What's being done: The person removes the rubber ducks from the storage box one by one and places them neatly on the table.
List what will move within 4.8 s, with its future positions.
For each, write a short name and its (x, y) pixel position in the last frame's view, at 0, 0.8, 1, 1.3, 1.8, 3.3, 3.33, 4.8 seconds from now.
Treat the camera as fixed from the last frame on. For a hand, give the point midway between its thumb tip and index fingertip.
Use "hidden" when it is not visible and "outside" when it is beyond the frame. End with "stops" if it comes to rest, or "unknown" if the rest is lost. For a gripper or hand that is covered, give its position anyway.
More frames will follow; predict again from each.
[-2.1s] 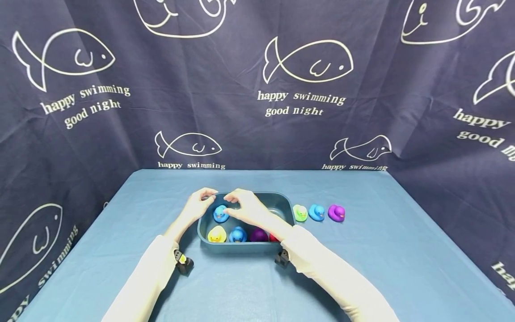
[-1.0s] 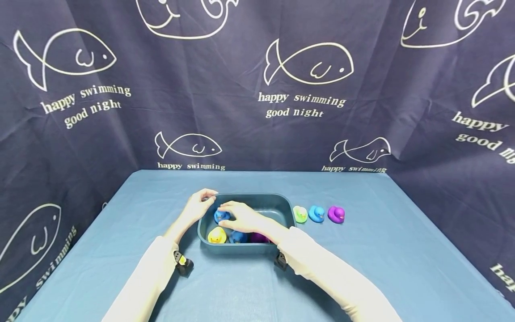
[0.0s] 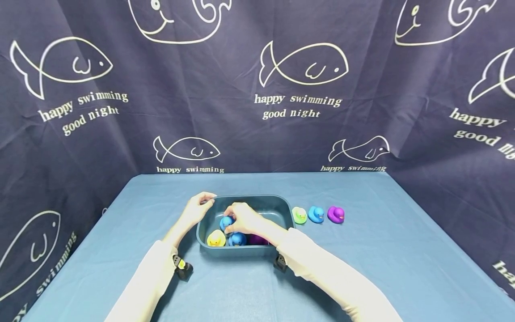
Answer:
blue rubber duck: (227, 224) (229, 216) (231, 213) (236, 214) (246, 215) (277, 208) (278, 207) (315, 206)
right hand: (229, 225) (231, 216) (232, 213) (238, 213) (249, 213) (283, 208) (284, 208) (323, 205)

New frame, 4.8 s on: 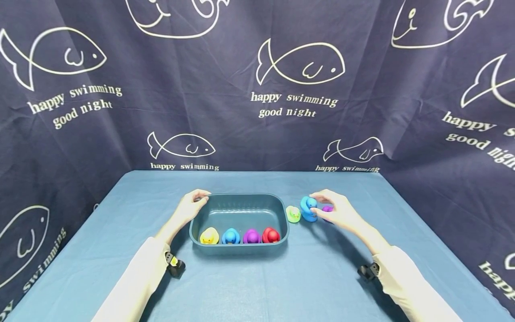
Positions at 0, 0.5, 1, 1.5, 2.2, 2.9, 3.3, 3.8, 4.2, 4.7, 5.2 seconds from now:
blue rubber duck: (309, 205) (319, 205) (331, 204) (340, 205) (346, 209) (347, 214) stops
right hand: (317, 205) (328, 205) (340, 204) (350, 204) (356, 208) (356, 212) (356, 213) (352, 208) (340, 205) (319, 208) (304, 213)

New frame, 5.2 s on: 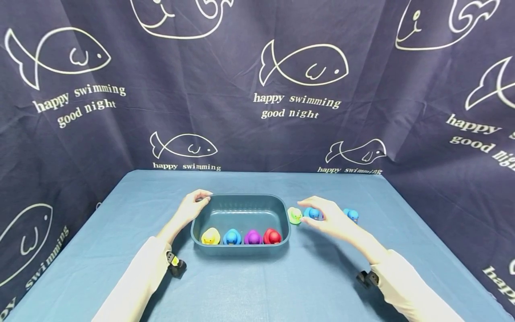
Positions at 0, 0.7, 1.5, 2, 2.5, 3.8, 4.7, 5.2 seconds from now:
red rubber duck: (272, 236) (272, 236) (272, 236) (271, 236) (271, 236) (266, 228) (281, 222) (292, 221)
right hand: (306, 214) (286, 228) (275, 236) (275, 238) (275, 239) (270, 228) (287, 224) (298, 223)

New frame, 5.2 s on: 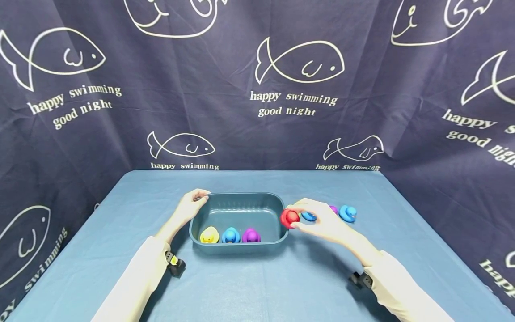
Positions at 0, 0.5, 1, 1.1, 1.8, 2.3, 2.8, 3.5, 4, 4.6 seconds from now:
red rubber duck: (290, 219) (296, 220) (300, 227) (300, 229) (300, 233) (298, 234) (298, 234) (298, 235) (298, 235) hidden
right hand: (295, 221) (307, 223) (307, 229) (307, 231) (307, 234) (305, 236) (304, 234) (297, 224) (279, 223) (262, 231)

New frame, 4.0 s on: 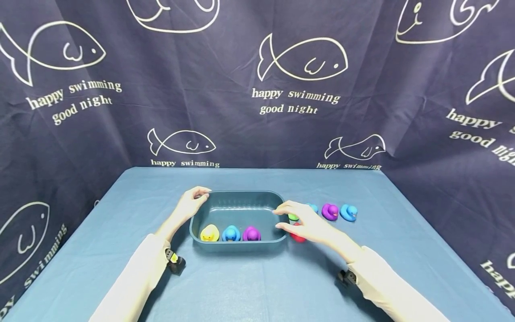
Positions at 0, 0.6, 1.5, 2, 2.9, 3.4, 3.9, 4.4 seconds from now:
right hand: (280, 222) (263, 230) (254, 235) (254, 234) (254, 234) (255, 232) (255, 229) (258, 225)

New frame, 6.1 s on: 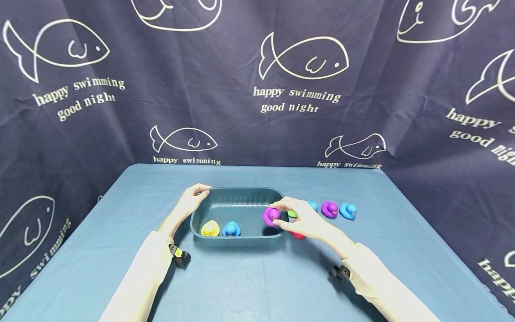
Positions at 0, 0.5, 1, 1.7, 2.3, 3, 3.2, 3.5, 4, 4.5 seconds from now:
purple rubber duck: (272, 217) (279, 216) (287, 212) (304, 215) (315, 223) (319, 229) stops
right hand: (278, 217) (286, 216) (295, 213) (312, 216) (324, 223) (326, 228) (326, 230) (327, 231) (327, 222) (308, 214)

